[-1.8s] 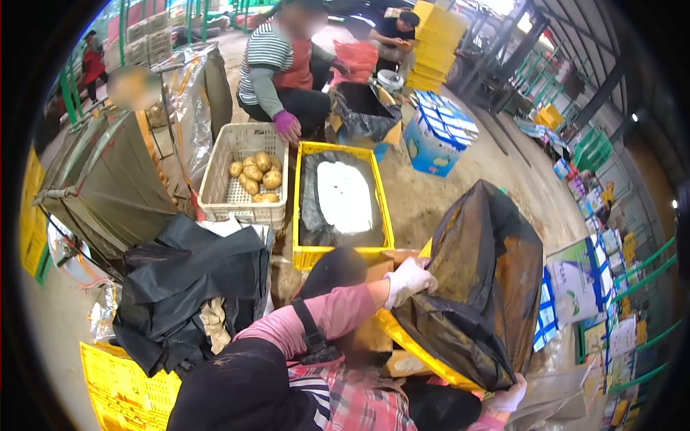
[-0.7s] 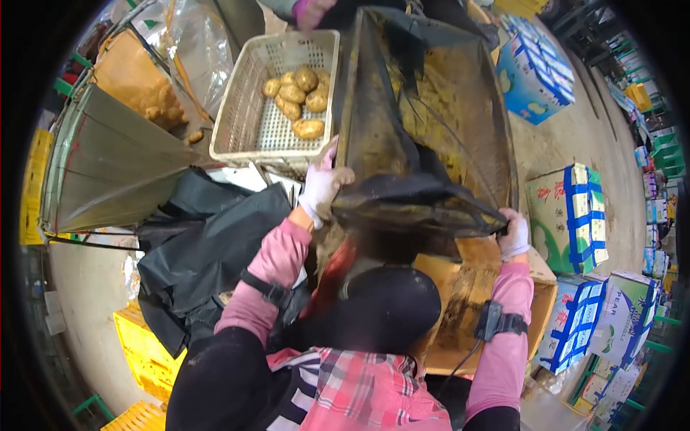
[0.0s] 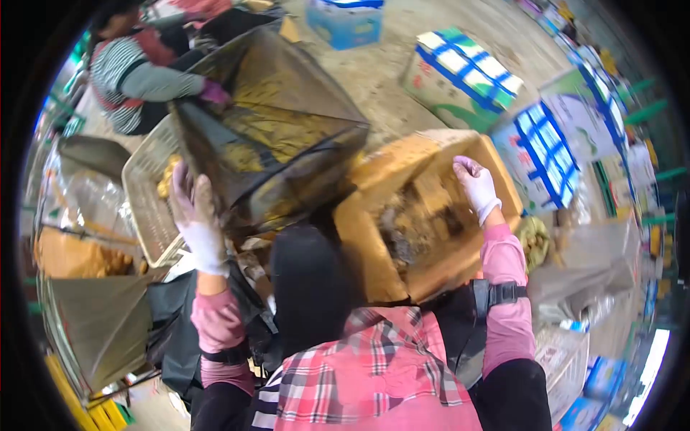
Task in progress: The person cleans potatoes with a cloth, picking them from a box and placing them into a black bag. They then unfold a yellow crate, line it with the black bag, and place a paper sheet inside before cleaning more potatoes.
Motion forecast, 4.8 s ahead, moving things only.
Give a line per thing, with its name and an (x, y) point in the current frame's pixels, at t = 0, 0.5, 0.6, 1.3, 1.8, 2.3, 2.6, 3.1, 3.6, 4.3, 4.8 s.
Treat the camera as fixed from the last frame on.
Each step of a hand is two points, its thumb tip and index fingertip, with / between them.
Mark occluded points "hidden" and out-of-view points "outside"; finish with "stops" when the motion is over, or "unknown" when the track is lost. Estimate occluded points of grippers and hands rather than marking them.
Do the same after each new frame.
gray wiping cloth: (401, 224) (412, 226) (417, 223) (459, 188) (515, 140) (519, 130) (521, 131) (525, 133) (509, 146) (521, 140) (521, 156)
oblong potato: hidden hidden hidden hidden (467, 178) (452, 167) (457, 177) (445, 140) (464, 178) (431, 125) (448, 158)
left hand: (209, 180)/(188, 167) (463, 145)/(450, 128) (457, 139)/(448, 116) (406, 119)/(403, 114) (467, 152)/(462, 147) (474, 149)/(472, 134) (465, 144)/(467, 141) (452, 114)/(463, 124) (482, 152)/(473, 150) (441, 105)/(451, 107) (461, 128)/(476, 139)
right hand: (452, 166)/(453, 159) (403, 225)/(402, 215) (387, 231)/(386, 219) (368, 221)/(377, 205) (487, 154)/(478, 142) (476, 159)/(485, 137) (493, 143)/(489, 134) (475, 161)/(488, 134) (490, 141)/(486, 139) (467, 169)/(477, 146) (498, 149)/(497, 140)

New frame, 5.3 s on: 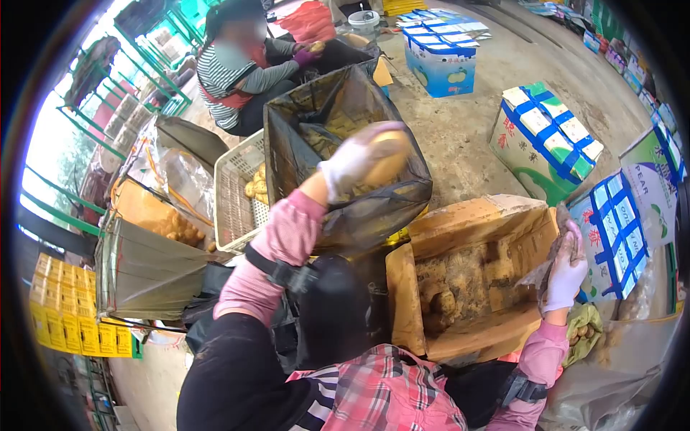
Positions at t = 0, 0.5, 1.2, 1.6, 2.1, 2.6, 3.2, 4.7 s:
gray wiping cloth: (550, 253) (566, 268) (604, 272) (585, 285) (545, 225) (537, 233) (531, 266) (537, 263)
oblong potato: (386, 157) hidden hidden hidden (324, 206) stops
large plump potato: hidden (487, 313) (530, 284) (549, 269) (526, 252) (499, 193) (515, 237) (530, 244)
left hand: (397, 149)/(401, 136) (408, 169)/(411, 161) (454, 307)/(447, 302) (555, 256)/(556, 259) (529, 226)/(534, 224) (487, 168)/(509, 180) (519, 220)/(527, 220) (526, 217)/(536, 217)
right hand: (568, 233)/(567, 224) (586, 250)/(587, 240) (598, 285)/(605, 274) (585, 278)/(595, 264) (545, 221)/(541, 211) (523, 242)/(531, 224) (546, 215)/(542, 209) (557, 220)/(557, 214)

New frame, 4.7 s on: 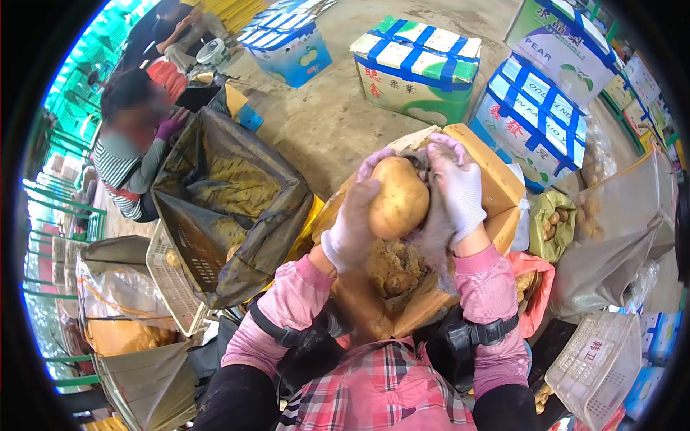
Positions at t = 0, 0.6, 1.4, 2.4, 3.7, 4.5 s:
gray wiping cloth: (433, 205) (436, 216) (432, 203) (526, 171) (447, 196) (354, 173)
large plump potato: (397, 197) (395, 200) (258, 243) hidden hidden hidden
left hand: (374, 173)/(399, 159) (376, 173)/(405, 174) (246, 251)/(253, 238) (412, 277)/(406, 273) (354, 166)/(389, 166) (351, 166)/(382, 159)
right hand: (431, 146)/(430, 139) (430, 157)/(426, 144) (441, 156)/(442, 143) (515, 194)/(523, 171) (390, 168)/(383, 155) (376, 194)/(369, 165)

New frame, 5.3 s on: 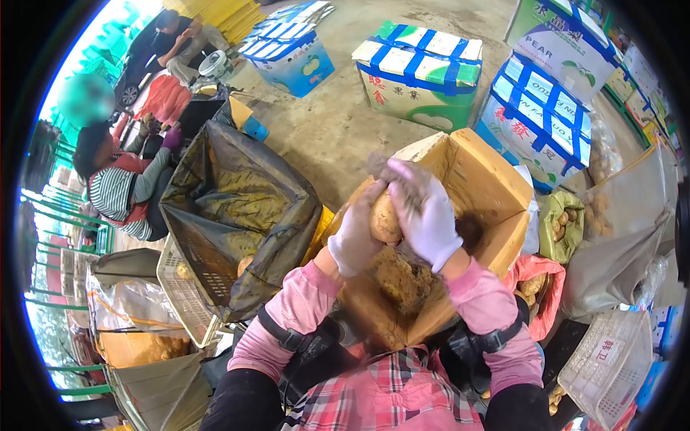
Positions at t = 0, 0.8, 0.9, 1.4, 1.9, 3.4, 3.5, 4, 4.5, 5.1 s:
open green and white cardboard box: (429, 242) (429, 242) (429, 242) (429, 242) (429, 242) (429, 242) (429, 242) (429, 242) (430, 219) (440, 182)
gray wiping cloth: (390, 172) (439, 203) (435, 204) (455, 209) (518, 181) (457, 276) (410, 288) (605, 358) (513, 382) hidden
large potato: (386, 215) (245, 199) (250, 225) hidden hidden hidden hidden hidden hidden hidden
small potato: hidden hidden hidden hidden hidden (425, 267) (419, 277) (232, 214) stops
left hand: (385, 206)/(389, 186) (232, 182)/(240, 178) (248, 207)/(248, 208) (298, 165)/(309, 166) (413, 294)/(411, 293) (432, 340)/(452, 302) (399, 328)/(420, 301) (342, 273)/(345, 256) (432, 313)/(420, 299) (378, 231)/(396, 180)
right hand: (393, 190)/(391, 174) (440, 171)/(442, 156) (438, 174)/(440, 160) (463, 173)/(462, 160) (530, 166)/(531, 153) (464, 301)/(469, 274) (438, 304)/(439, 280) (629, 357)/(635, 343) (517, 385)/(527, 382) (535, 280)/(522, 263)

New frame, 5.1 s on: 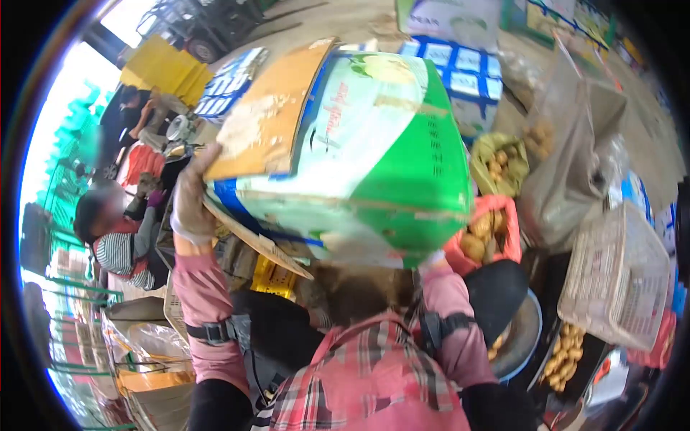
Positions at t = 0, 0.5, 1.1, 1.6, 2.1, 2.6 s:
open green and white cardboard box: (340, 159) (372, 181) (348, 192) (353, 185) stops
left hand: (216, 166)/(222, 146) (295, 234)/(310, 234) (308, 224)/(289, 218) (312, 226)/(300, 211) stops
right hand: (447, 204)/(431, 195) (407, 196)/(415, 190) (485, 243)/(493, 240) (437, 129)/(442, 113) (314, 137)/(317, 121) (321, 176)/(328, 166)

